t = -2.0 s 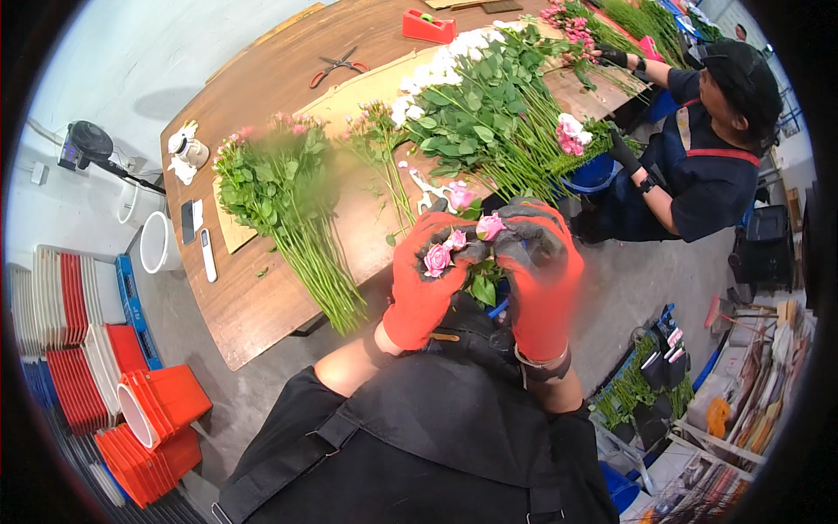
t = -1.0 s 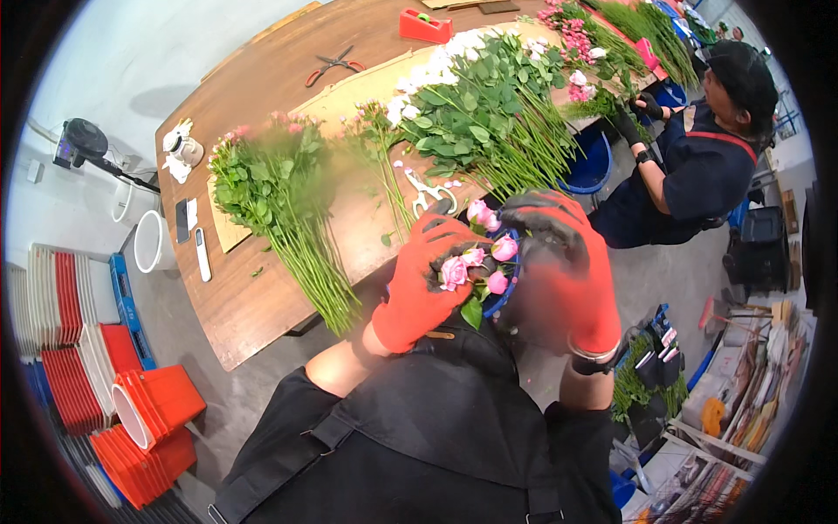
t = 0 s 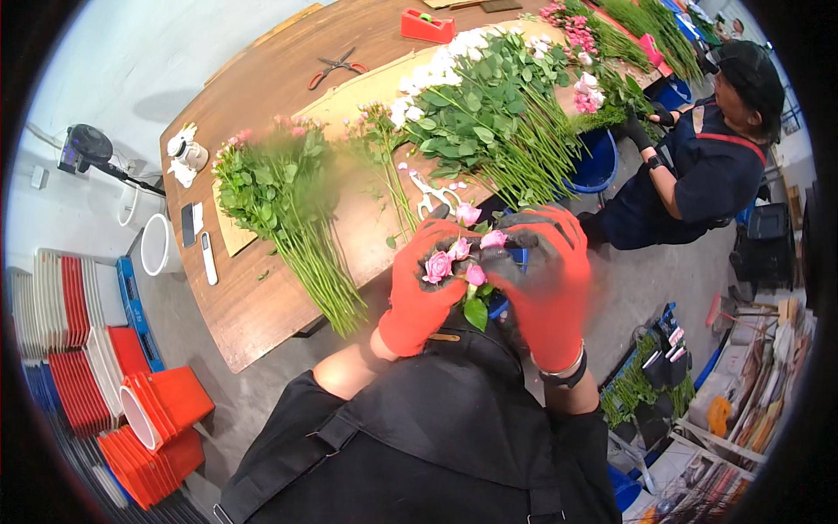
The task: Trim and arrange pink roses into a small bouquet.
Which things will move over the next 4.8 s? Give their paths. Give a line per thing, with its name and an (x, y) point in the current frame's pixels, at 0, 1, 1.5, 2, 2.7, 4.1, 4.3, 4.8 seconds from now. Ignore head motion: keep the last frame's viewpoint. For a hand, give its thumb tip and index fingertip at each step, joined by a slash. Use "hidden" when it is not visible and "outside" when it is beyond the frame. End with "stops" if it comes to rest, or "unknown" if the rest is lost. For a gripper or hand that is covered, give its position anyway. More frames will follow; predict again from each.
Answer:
pink spray rose stem: (467, 255) (488, 280) (473, 309) (479, 318) (484, 312) (470, 311) (475, 312) (474, 305)
left hand: (462, 277)/(471, 238) (400, 277)/(423, 194) (469, 281)/(478, 253) (476, 284)/(480, 261) (475, 279)/(470, 253) (460, 283)/(465, 257) (462, 279)/(464, 253) (468, 268)/(468, 244)
right hand: (489, 263)/(513, 229) (505, 266)/(485, 247) (483, 294)/(483, 256) (497, 288)/(499, 254) (490, 282)/(503, 253) (475, 282)/(489, 247) (475, 286)/(483, 251) (487, 272)/(494, 239)

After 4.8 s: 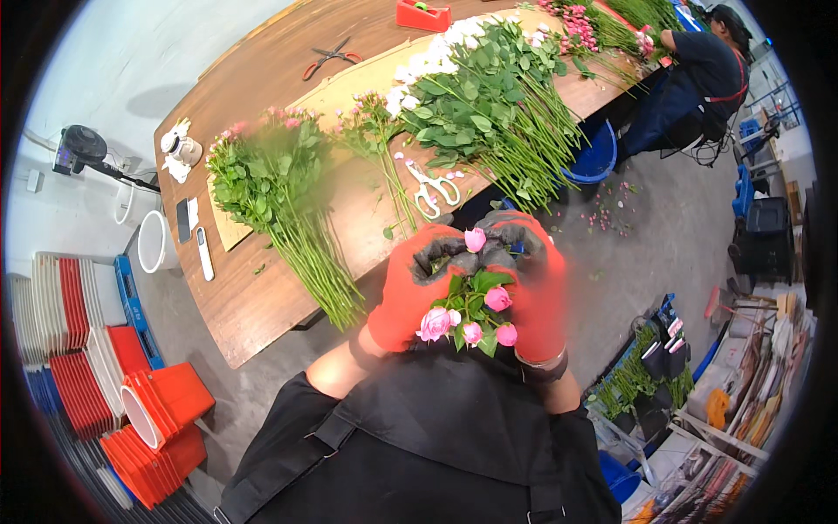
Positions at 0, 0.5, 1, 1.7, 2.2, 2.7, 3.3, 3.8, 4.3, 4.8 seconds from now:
pink spray rose stem: (473, 299) (463, 235) (480, 230) (476, 229) (473, 243) (474, 244) (479, 275) (480, 291) (454, 264) (459, 261)
left hand: (466, 260)/(466, 235) (443, 195)/(450, 183) (461, 223)/(461, 196) (484, 259)/(481, 185) (477, 255)/(472, 216) (470, 257)/(473, 220) (473, 282)/(482, 246) (481, 307)/(490, 273) (453, 275)/(453, 238) (455, 276)/(457, 239)
right hand: (486, 264)/(493, 231) (481, 292)/(529, 250) (487, 243)/(504, 215) (487, 255)/(503, 211) (485, 252)/(491, 197) (492, 252)/(509, 216) (511, 262)/(509, 227) (521, 262)/(512, 247) (469, 277)/(486, 232) (517, 245)/(529, 218)

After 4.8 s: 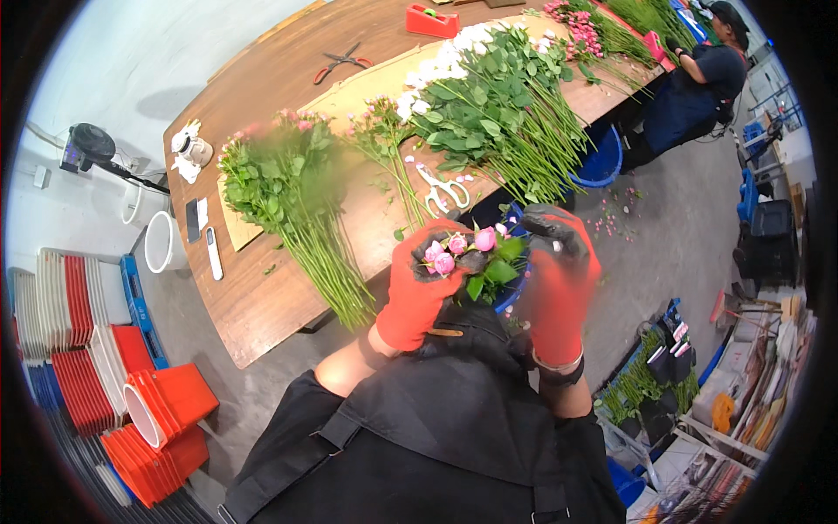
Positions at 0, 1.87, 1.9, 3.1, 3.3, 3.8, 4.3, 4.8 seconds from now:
pink spray rose stem: (473, 255) (481, 249) (481, 250) (457, 234) (457, 244) (463, 261) stops
left hand: (470, 269)/(471, 234) (471, 255)/(469, 224) (469, 253)/(466, 222) (449, 236)/(445, 201) (452, 243)/(446, 202) (466, 262)/(462, 225) (471, 259)/(463, 222) (465, 265)/(466, 229)
right hand: (528, 240)/(539, 214) (538, 240)/(551, 212) (539, 242)/(554, 212) (492, 258)/(490, 231) (492, 250)/(490, 218) (471, 256)/(488, 214) (479, 255)/(494, 224) (483, 245)/(496, 215)

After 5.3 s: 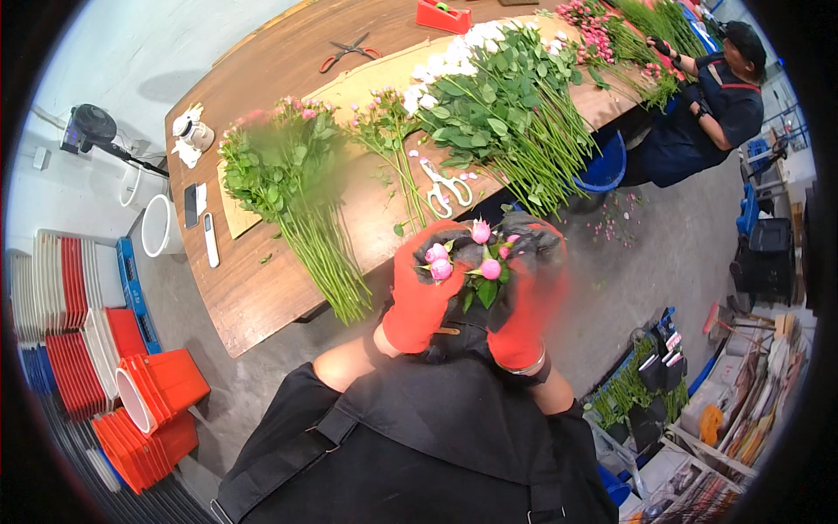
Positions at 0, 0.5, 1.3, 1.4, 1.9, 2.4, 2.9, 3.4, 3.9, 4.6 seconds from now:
leafy pink rose stem with buds: hidden hidden hidden hidden (267, 183) (347, 98) (397, 139) (415, 155) (314, 122) (343, 162)
left hand: (473, 261)/(472, 233) (456, 244)/(459, 214) (310, 210)/(300, 200) (312, 223)/(297, 214) (300, 215)/(290, 210) (381, 230)/(371, 224) (420, 179)/(411, 156) (436, 190)/(429, 168) (330, 130)/(332, 123) (401, 202)/(408, 187)
right hand: (502, 251)/(518, 229) (486, 272)/(484, 203) (446, 224)/(457, 202) (444, 225)/(455, 200) (428, 247)/(430, 234) (382, 180)/(396, 125) (477, 205)/(472, 176) (513, 248)/(515, 219) (483, 296)/(491, 268) (443, 258)/(431, 237)

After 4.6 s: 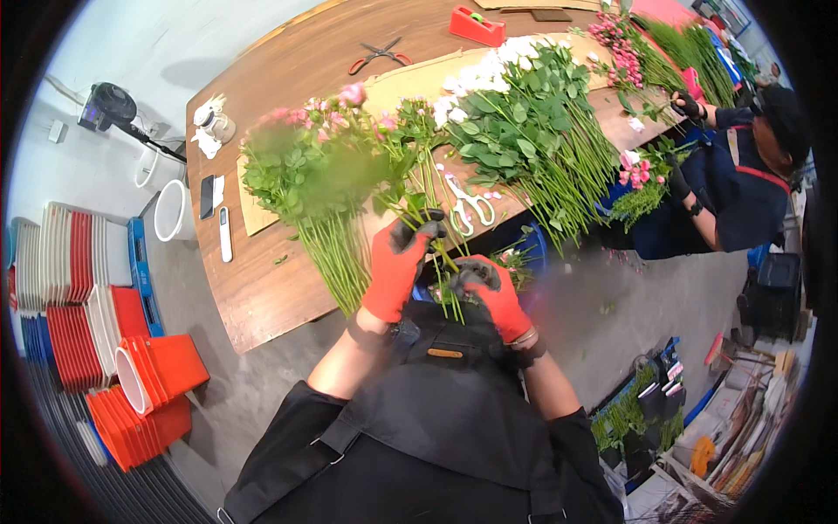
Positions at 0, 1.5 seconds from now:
leafy pink rose stem with buds: (373, 177) (500, 168)
white-handled scissors: (466, 206) (533, 301)
left hand: (431, 226)/(439, 211) (487, 246)/(493, 233)
right hand: (466, 284)/(456, 262) (527, 315)/(549, 286)

